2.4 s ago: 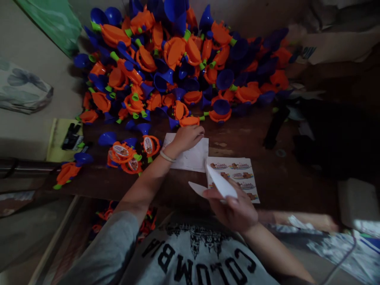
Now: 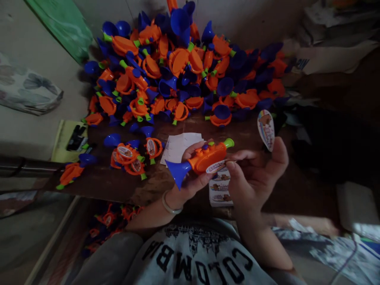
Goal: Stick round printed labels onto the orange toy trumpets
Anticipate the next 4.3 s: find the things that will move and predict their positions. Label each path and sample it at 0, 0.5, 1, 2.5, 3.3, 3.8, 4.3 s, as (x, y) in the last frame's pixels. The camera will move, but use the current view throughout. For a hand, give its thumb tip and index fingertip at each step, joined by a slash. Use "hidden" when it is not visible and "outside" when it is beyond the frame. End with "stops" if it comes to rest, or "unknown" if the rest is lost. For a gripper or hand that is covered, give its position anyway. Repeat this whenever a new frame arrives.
orange toy trumpet with blue bell: (205, 158) (209, 156) (208, 155) (204, 155) (199, 152) (215, 147) (197, 152)
oval printed label: (216, 167) (215, 164) (213, 162) (209, 161) hidden hidden hidden
oval printed label: (266, 129) (264, 130) (263, 129) (259, 119) (239, 119) (292, 129) (214, 151)
left hand: (214, 175)/(203, 144) (219, 175)/(206, 145) (215, 171)/(204, 142) (208, 169)/(199, 146) (201, 159)/(195, 146) (210, 167)/(200, 151) (202, 159)/(195, 143)
right hand: (227, 161)/(279, 137) (225, 161)/(274, 138) (223, 158)/(273, 137) (219, 151)/(264, 127) (204, 156)/(245, 125) (223, 158)/(249, 148) (219, 171)/(224, 160)

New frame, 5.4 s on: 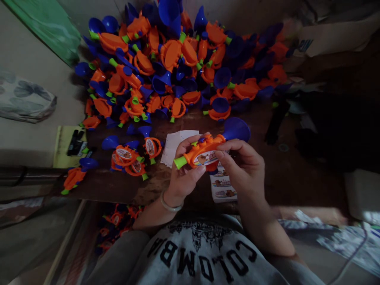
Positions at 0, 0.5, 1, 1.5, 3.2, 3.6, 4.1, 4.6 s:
orange toy trumpet with blue bell: (205, 150) (203, 150) (202, 151) (124, 148) hidden hidden hidden hidden
orange toy trumpet with blue bell: (74, 177) (74, 177) (74, 177) (74, 177) hidden (80, 166) (87, 150) (87, 150)
sheet of printed labels: (227, 182) (227, 182) (227, 182) (227, 182) (227, 182) (227, 182) (222, 203) (228, 182)
left hand: (205, 166)/(198, 138) (204, 163)/(197, 141) (202, 166)/(195, 144) (139, 153)/(135, 139) unknown

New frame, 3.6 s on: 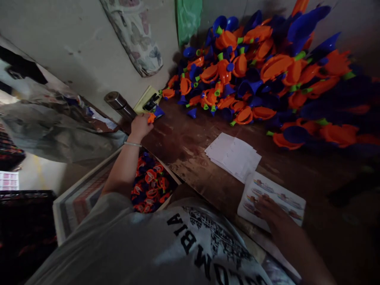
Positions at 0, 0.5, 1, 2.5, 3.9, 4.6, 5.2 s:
orange toy trumpet with blue bell: (244, 116) (244, 116) (244, 116) (244, 116) (244, 116) (244, 116) (260, 111)
orange toy trumpet with blue bell: (150, 118) (159, 109) stops
sheet of printed labels: (273, 203) (272, 206) (286, 187) (305, 173) (278, 166) (276, 158) (276, 158)
oval printed label: hidden hidden hidden hidden hidden (256, 186) (287, 182)
oval printed label: hidden hidden hidden hidden (296, 167) (269, 183) (331, 163)
left hand: (151, 124)/(151, 118) (207, 138)/(205, 135) (265, 176)/(266, 166) (279, 162)/(267, 167) (271, 163)/(261, 168) (243, 139)/(246, 136) (266, 127)/(263, 100)
right hand: (262, 218)/(251, 210) (281, 211)/(269, 207) (301, 217)/(308, 201) (290, 194)/(304, 183) (284, 182)/(292, 172) (255, 192)/(268, 178) (289, 192)/(356, 178)

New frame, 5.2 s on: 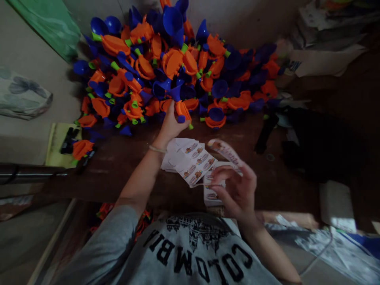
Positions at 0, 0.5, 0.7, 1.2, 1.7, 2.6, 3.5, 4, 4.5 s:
orange toy trumpet with blue bell: (181, 109) (206, 168) (207, 166) (209, 164) (209, 162) (213, 164) (206, 155) (215, 162) (215, 161)
oval printed label: (205, 184) (222, 183) (220, 180) (213, 169) (212, 168) (212, 168) hidden hidden hidden
oval printed label: (224, 150) (247, 132) (250, 128) (266, 137) (265, 137) (266, 132) (202, 152) (217, 168) (216, 167)
left hand: (192, 121)/(178, 98) (199, 172)/(207, 159) (206, 168)/(203, 146) (209, 180)/(195, 146) (207, 174)/(195, 146) (209, 176)/(204, 148) (210, 174)/(199, 144) (210, 185)/(205, 146) (211, 180)/(207, 148)
right hand: (214, 187)/(236, 162) (234, 181)/(260, 143) (234, 170)/(261, 139) (224, 165)/(270, 148) (225, 165)/(271, 148) (227, 160)/(264, 141) (199, 190)/(216, 166) (225, 162)/(231, 162) (224, 162)/(230, 163)

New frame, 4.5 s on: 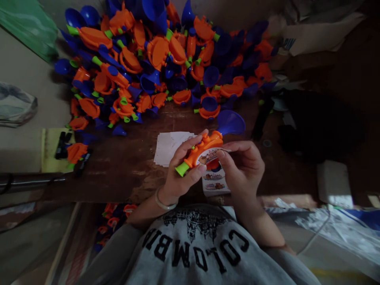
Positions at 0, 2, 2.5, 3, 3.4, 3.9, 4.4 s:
orange toy trumpet with blue bell: (205, 150) hidden hidden (61, 122) (136, 168) stops
sheet of printed labels: (188, 144) (188, 144) (188, 144) (189, 161) (186, 160) (184, 165) (182, 167)
oval printed label: (208, 156) hidden hidden (54, 120) (135, 169) stops

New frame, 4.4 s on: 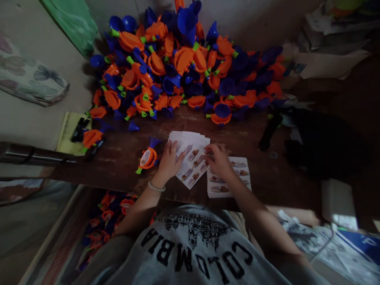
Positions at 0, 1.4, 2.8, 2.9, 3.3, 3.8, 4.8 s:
sheet of printed labels: (192, 163) (187, 153) (189, 138) (188, 139) (192, 136) (190, 139) (193, 139)
oval printed label: hidden hidden (221, 127) (223, 127) (219, 141) (238, 134) (334, 98)
oval printed label: hidden hidden hidden hidden (207, 140) (214, 138) (236, 132)
left hand: (183, 153)/(177, 142) (197, 160)/(196, 152) (184, 147)/(184, 137) (185, 148)/(183, 137) (188, 146)/(185, 139) (185, 141)/(185, 139) unknown
right hand: (205, 157)/(205, 151) (204, 156)/(202, 153) (206, 158)/(226, 140) (206, 158)/(226, 140) (209, 158)/(208, 154) unknown

